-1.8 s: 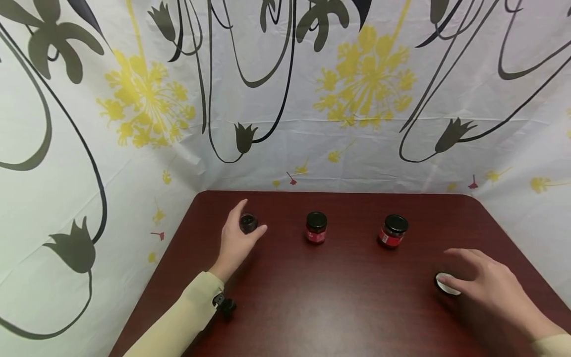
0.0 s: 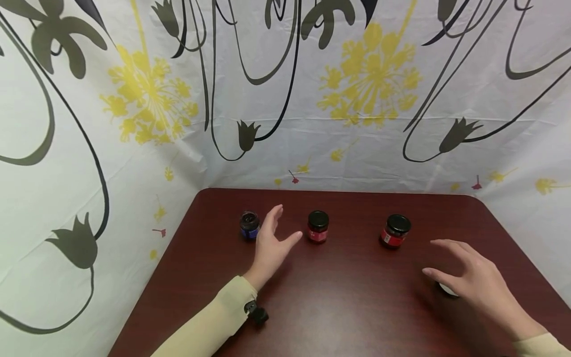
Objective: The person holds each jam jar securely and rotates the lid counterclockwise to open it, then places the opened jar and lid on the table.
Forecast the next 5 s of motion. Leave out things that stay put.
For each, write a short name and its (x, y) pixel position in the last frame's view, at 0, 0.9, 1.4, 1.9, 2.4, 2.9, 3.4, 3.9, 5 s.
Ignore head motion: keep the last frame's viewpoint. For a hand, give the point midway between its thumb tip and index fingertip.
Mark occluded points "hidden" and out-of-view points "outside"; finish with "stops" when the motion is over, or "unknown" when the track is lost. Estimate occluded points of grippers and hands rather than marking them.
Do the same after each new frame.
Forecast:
left hand: (296, 218) (307, 223) (313, 224) (318, 225) (320, 226) stops
right hand: (432, 257) (421, 255) (419, 258) (420, 258) (418, 258) stops

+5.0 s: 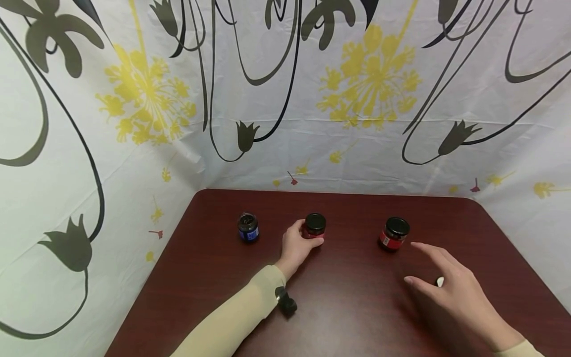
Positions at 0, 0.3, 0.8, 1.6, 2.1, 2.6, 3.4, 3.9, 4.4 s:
right hand: (415, 261) (414, 261) (413, 260) (409, 255) (405, 251) (402, 245) (394, 237) (387, 232) (376, 225)

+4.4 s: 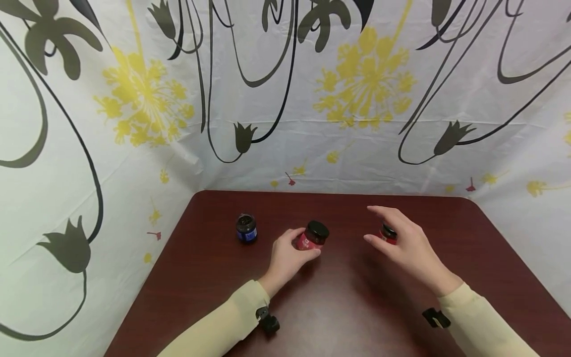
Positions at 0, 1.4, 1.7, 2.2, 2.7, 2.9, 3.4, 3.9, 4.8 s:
jam jar with pinkish-red label: (313, 238) (316, 242) (318, 244) stops
black jar lid with white inside: (318, 230) (322, 235) (324, 236) (326, 238) (328, 239) stops
left hand: (319, 239) (323, 244) (324, 245) (327, 247) (329, 248) stops
right hand: (373, 224) (355, 227) (351, 229) (345, 233) (343, 237) (340, 240) (340, 246) (339, 248) (337, 250)

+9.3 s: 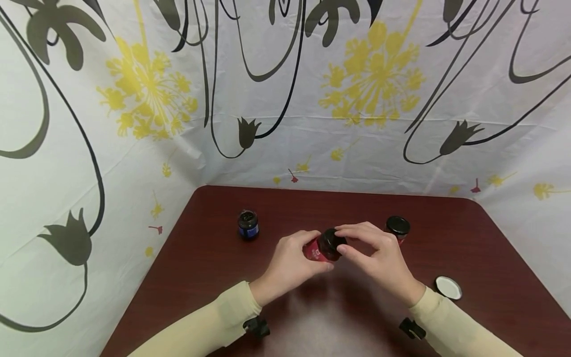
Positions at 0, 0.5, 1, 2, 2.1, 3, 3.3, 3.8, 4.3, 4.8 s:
jam jar with pinkish-red label: (321, 248) (322, 248) (322, 250) (322, 252) (322, 252) (322, 254) (323, 255) stops
black jar lid with white inside: (335, 242) (336, 242) (336, 244) (337, 247) (337, 247) (334, 250) (334, 251) (334, 253) stops
left hand: (335, 250) (337, 252) (336, 253) (337, 255) (337, 256) (337, 261) stops
right hand: (343, 242) (341, 243) (339, 244) (340, 248) (340, 249) (343, 251) (343, 253) (341, 253) stops

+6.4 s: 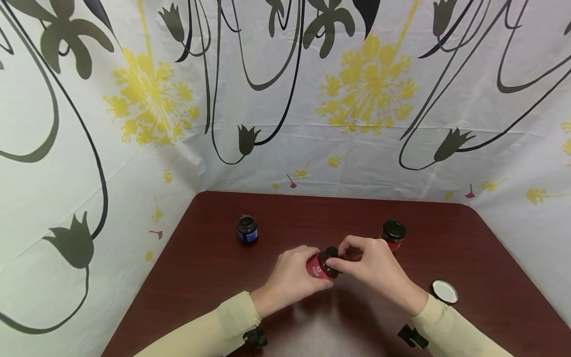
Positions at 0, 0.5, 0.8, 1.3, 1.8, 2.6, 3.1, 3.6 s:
jam jar with pinkish-red label: (320, 264) (318, 265) (317, 264) (315, 259) (311, 252) (295, 238) (289, 233) (288, 229)
black jar lid with white inside: (333, 260) (331, 261) (334, 257) (343, 254) (353, 255) (378, 259) (387, 270) (391, 278)
left hand: (334, 269) (332, 270) (331, 268) (325, 261) (319, 254) (304, 240) (298, 234) (296, 231)
right hand: (339, 261) (337, 262) (337, 258) (344, 250) (353, 253) (378, 260) (390, 271) (397, 280)

